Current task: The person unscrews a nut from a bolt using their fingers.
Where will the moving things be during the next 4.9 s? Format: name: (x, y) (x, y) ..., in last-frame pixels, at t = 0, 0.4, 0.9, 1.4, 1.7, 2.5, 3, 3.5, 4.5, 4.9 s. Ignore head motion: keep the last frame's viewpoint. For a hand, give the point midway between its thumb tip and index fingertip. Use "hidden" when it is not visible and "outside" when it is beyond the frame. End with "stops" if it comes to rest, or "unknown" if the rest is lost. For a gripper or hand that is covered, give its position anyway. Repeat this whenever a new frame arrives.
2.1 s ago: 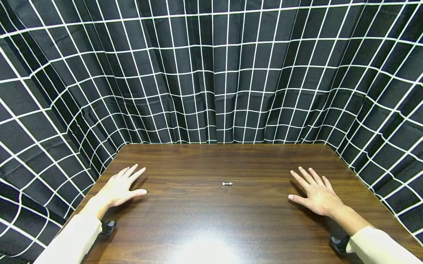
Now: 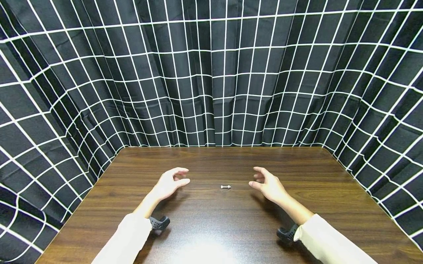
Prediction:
silver metal bolt: (225, 187) (225, 187) (225, 187) (225, 187) (225, 187) (226, 187) (225, 187) (225, 187) (222, 175) (222, 174)
small silver nut: (229, 187) (229, 187) (229, 187) (229, 187) hidden hidden hidden hidden (226, 175) (226, 174)
left hand: (192, 176) (198, 177) (206, 178) (216, 180) (221, 181) (226, 186) (226, 188) (226, 186) (222, 176) (222, 175)
right hand: (256, 175) (249, 177) (239, 179) (236, 181) (234, 184) (233, 187) (233, 188) (233, 189) (230, 175) (230, 175)

